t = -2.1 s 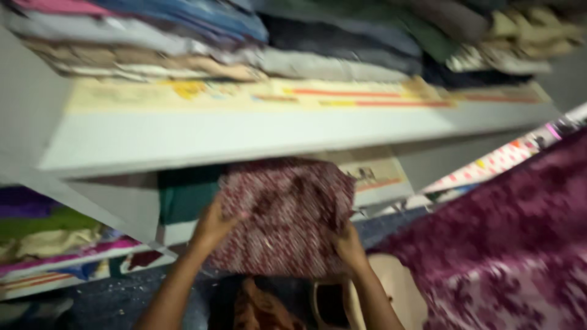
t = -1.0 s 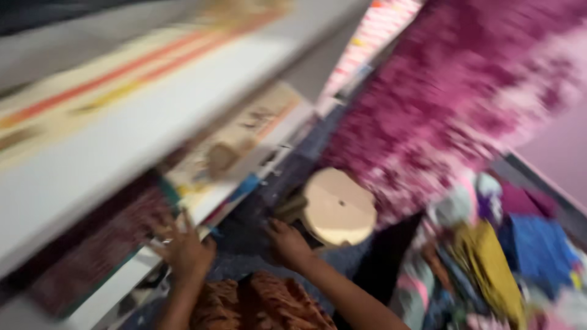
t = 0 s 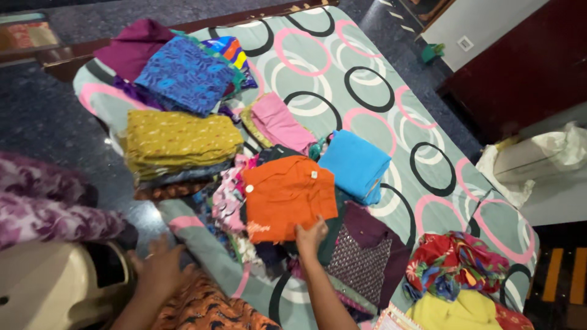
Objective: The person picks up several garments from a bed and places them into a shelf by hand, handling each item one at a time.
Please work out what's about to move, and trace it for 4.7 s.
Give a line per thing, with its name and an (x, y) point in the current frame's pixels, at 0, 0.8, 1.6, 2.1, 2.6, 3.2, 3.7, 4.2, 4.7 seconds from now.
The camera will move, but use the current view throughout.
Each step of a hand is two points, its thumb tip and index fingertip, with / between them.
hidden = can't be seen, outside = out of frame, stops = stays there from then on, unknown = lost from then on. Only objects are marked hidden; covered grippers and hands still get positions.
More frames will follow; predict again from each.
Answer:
orange embroidered top: (289, 198) (294, 156) (318, 133) (325, 112) (294, 166) (297, 173) (301, 169) (298, 168) (302, 162)
left hand: (191, 268)/(180, 244) (289, 206)/(287, 209) (268, 149)/(282, 162) (281, 136)/(274, 108) (255, 162)/(247, 159) (254, 152)/(255, 153) (255, 155)/(260, 156) (264, 159)/(269, 153) (275, 163)/(270, 135)
right hand: (300, 223)/(317, 215) (304, 210)/(294, 209) (347, 176)/(355, 165) (365, 184)/(369, 164) (324, 208)/(334, 200) (329, 194)/(335, 198) (337, 190)/(334, 189) (329, 191)/(332, 185) (318, 198)/(328, 180)

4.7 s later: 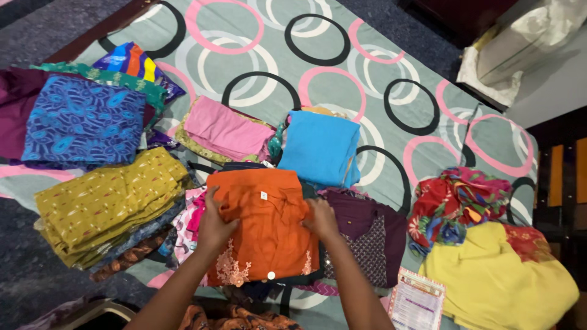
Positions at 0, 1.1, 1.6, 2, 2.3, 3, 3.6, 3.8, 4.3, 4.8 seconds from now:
orange embroidered top: (262, 229) (256, 219) (262, 214) (254, 217) (254, 219) (268, 209) (187, 284) outside outside outside
left hand: (237, 222)/(218, 191) (215, 201)/(204, 190) (224, 204)/(213, 186) (224, 251)/(200, 238) (226, 252)/(212, 240) (206, 290)/(207, 286) outside outside outside outside
right hand: (302, 225)/(307, 200) (308, 203)/(315, 183) (308, 198)/(318, 180) (263, 263)/(271, 224) (257, 270)/(248, 242) (283, 182)/(269, 186) (196, 244)/(178, 244) outside outside outside

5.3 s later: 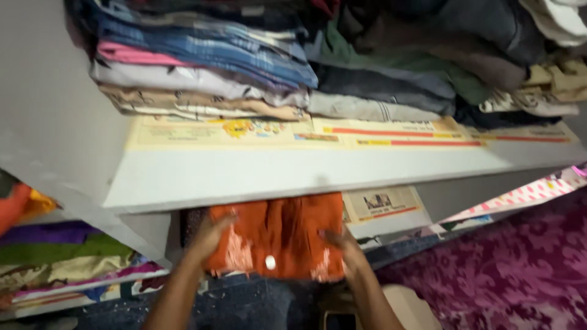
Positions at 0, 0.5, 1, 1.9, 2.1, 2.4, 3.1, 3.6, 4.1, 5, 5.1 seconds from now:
orange embroidered top: (275, 236) (260, 216) (191, 238) hidden hidden hidden hidden hidden hidden hidden (296, 258)
left hand: (234, 219)/(236, 212) (227, 206)/(222, 204) (243, 240)/(244, 219) outside outside outside outside outside outside outside outside
right hand: (324, 235)/(324, 222) (298, 211)/(293, 213) (283, 233)/(286, 218) outside outside outside unknown

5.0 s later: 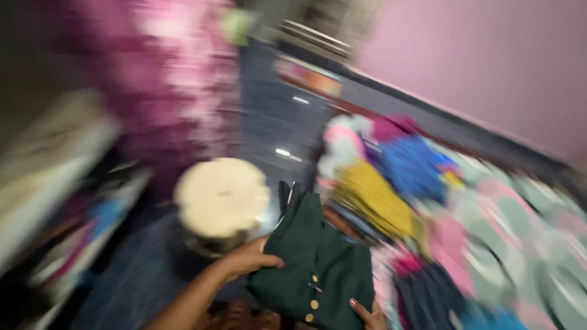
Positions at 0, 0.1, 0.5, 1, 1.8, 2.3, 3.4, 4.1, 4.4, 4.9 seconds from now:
dark green buttoned top: (316, 266) (271, 238) outside outside hidden hidden hidden hidden hidden hidden
navy striped shirt: (429, 298) (429, 298) (429, 298) (429, 298) (429, 298) (429, 298) (407, 312) (366, 319) (368, 324) (357, 305)
left hand: (280, 265)/(288, 240) (240, 250)/(248, 227) outside outside (208, 258)/(228, 220) (312, 293)/(331, 286) (349, 290)/(364, 297) (332, 272)/(328, 278) (353, 303)/(352, 292) (329, 282)/(331, 275)
right hand: (351, 296)/(352, 282) (322, 255)/(322, 242) (101, 135)/(101, 116) (82, 189)/(76, 153) (289, 303)/(296, 295) outside/(364, 323) outside outside outside outside/(388, 325)

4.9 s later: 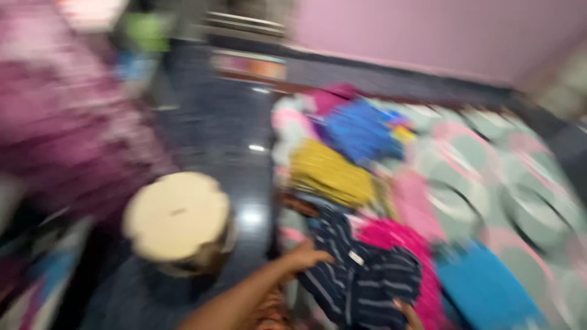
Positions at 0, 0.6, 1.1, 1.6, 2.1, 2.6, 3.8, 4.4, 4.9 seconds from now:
navy striped shirt: (360, 273) (55, 230) outside outside hidden hidden hidden hidden hidden
bright pink floral dress: (404, 248) (404, 248) (404, 248) (404, 248) (404, 248) (404, 248) (389, 264) (375, 281) (373, 285)
left hand: (328, 261)/(329, 253) outside outside outside (167, 291)/(175, 246) (302, 292)/(315, 279) (362, 272)/(374, 268) (331, 257)/(344, 249) (336, 243)/(351, 233)
right hand: (395, 286)/(392, 279) (145, 194)/(140, 188) (15, 247)/outside (171, 245)/(167, 224) (259, 320)/(265, 304) outside/(376, 316) (397, 317)/(395, 309) (369, 311)/(364, 309) outside/(358, 324)

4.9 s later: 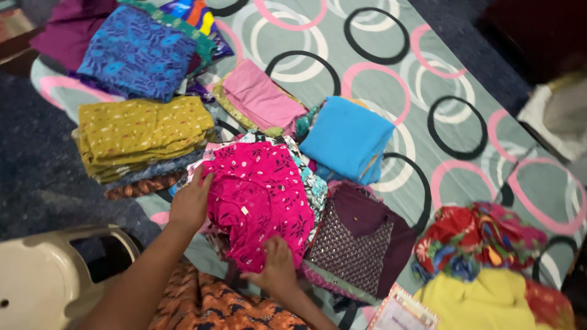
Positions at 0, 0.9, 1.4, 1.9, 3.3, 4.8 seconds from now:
bright pink floral dress: (257, 206) (259, 189) (297, 181) (288, 178) (273, 200) (172, 253)
left hand: (200, 196)/(209, 175) (285, 131)/(286, 130) (347, 109)/(352, 97) (289, 149)/(287, 147) (193, 214)/(217, 198) outside/(8, 249)
right hand: (244, 273)/(267, 243) (318, 237)/(318, 234) (383, 201)/(379, 199) (295, 222)/(300, 216) (249, 282)/(271, 269) outside

